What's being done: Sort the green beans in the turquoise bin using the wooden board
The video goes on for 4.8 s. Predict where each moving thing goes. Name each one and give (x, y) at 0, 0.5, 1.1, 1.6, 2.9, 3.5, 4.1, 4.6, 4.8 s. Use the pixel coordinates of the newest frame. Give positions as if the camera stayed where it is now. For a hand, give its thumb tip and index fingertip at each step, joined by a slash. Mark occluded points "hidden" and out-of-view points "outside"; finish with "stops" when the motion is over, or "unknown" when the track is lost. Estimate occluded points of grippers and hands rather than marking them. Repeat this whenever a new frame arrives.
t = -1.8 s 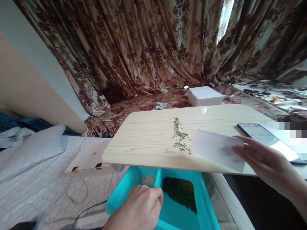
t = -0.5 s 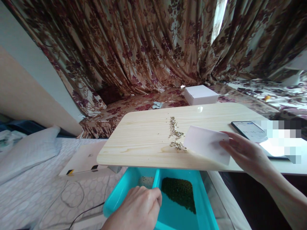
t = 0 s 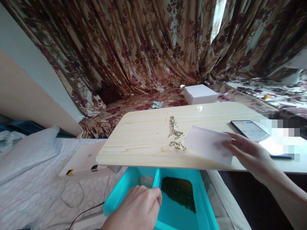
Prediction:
white paper card: (208, 144) (206, 146) (206, 145) (206, 148) (207, 151) (201, 148) (203, 150) (199, 146) (198, 143)
right hand: (219, 142)/(221, 137) (218, 141)/(216, 137) (216, 142)/(218, 138) (216, 144)/(214, 137) (220, 147)/(216, 140) (212, 146)/(211, 140) (214, 146)/(214, 139) (210, 142)/(209, 136) (207, 140)/(207, 135)

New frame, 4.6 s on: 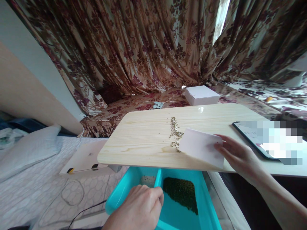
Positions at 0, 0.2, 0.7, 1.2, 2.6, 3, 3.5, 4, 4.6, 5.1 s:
white paper card: (201, 147) (200, 144) (206, 148) (201, 149) (200, 148) (198, 150) (204, 149) (201, 147) (194, 148) (189, 153)
turquoise divided bin: (162, 199) (162, 199) (161, 195) (160, 195) (160, 197) (160, 197) (160, 198) (160, 197) (159, 197) (156, 196)
left hand: (153, 196)/(160, 208) (153, 198)/(159, 209) (154, 199)/(161, 209) (153, 200)/(161, 210) (152, 197)/(158, 207) (151, 197)/(158, 207) (151, 197)/(157, 207) (151, 197)/(158, 207) (151, 197)/(156, 208) (146, 198)/(153, 207)
right hand: (212, 143)/(211, 137) (209, 141)/(209, 136) (217, 144)/(214, 138) (211, 146)/(211, 140) (211, 146)/(210, 139) (207, 147)/(207, 141) (212, 146)/(211, 139) (211, 144)/(212, 138) (206, 145)/(204, 139) (199, 149)/(195, 144)

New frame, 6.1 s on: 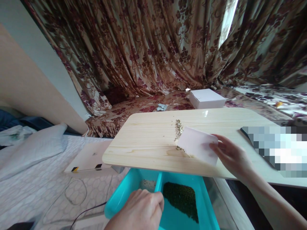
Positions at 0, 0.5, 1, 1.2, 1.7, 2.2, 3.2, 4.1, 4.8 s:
white paper card: (197, 144) (196, 146) (196, 150) (196, 149) (187, 151) (206, 153) (205, 150) (203, 153) (203, 155)
turquoise divided bin: (162, 203) (160, 202) (160, 202) (160, 203) (155, 201) (158, 201) (164, 202) stops
left hand: (153, 203)/(161, 213) (153, 201)/(159, 213) (153, 201)/(158, 214) (152, 200)/(158, 212) (148, 198)/(153, 212) (150, 201)/(156, 213) (156, 204)/(164, 217) (156, 201)/(162, 214) (155, 203)/(161, 214)
right hand: (208, 142)/(207, 138) (207, 143)/(206, 138) (209, 147)/(206, 140) (206, 145)/(204, 139) (195, 146)/(194, 142) (220, 152)/(216, 145) (218, 147)/(216, 140) (215, 151)/(213, 143) (216, 153)/(214, 144)

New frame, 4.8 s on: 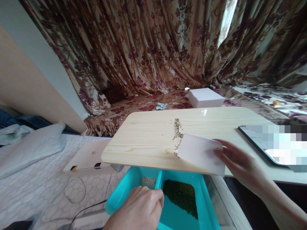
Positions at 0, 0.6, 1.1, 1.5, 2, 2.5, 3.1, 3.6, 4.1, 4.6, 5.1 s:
white paper card: (201, 153) (206, 151) (207, 151) (211, 151) (207, 153) (208, 151) (202, 155) (198, 155) (204, 161) (201, 158) (205, 155)
right hand: (213, 151)/(212, 143) (217, 149)/(215, 141) (217, 149)/(216, 141) (221, 150)/(221, 141) (218, 150)/(217, 142) (218, 150)/(217, 141) (216, 153)/(211, 143) (211, 153)/(207, 144) (220, 159)/(214, 149) (212, 157)/(210, 149) (219, 155)/(216, 146)

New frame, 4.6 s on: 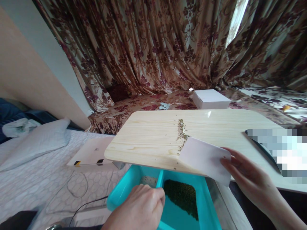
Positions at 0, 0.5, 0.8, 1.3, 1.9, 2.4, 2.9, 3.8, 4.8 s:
white paper card: (205, 160) (210, 158) (204, 156) (203, 153) (202, 155) (202, 151) (204, 168) (204, 150) (199, 147)
right hand: (218, 160)/(215, 151) (225, 157)/(222, 148) (215, 154)/(215, 146) (212, 152)/(212, 143) (211, 152)/(211, 144) (211, 149)/(210, 143) (219, 163)/(213, 154) (218, 148)/(214, 141) (210, 144)/(208, 138)

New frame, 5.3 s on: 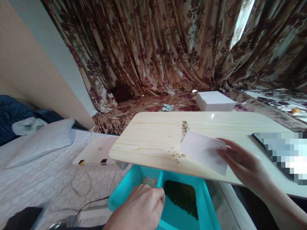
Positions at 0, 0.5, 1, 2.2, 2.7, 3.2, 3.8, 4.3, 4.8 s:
white paper card: (203, 151) (203, 158) (198, 156) (193, 154) (185, 141) (180, 144) (183, 151) (173, 160) (218, 158)
turquoise divided bin: (163, 199) (160, 199) (159, 200) (158, 200) (150, 199) (146, 197) (144, 196) (137, 198) (169, 203)
left hand: (158, 197)/(161, 209) (154, 197)/(159, 209) (155, 197)/(158, 210) (153, 196)/(156, 210) (146, 194)/(150, 207) (143, 192)/(147, 204) (141, 193)/(145, 204) (135, 195)/(140, 207) (162, 203)/(166, 214)
right hand: (216, 150)/(212, 142) (217, 156)/(213, 148) (210, 152)/(208, 145) (205, 153)/(202, 146) (194, 137)/(194, 133) (188, 140)/(187, 137) (191, 148)/(192, 143) (180, 156)/(177, 151) (235, 161)/(232, 152)

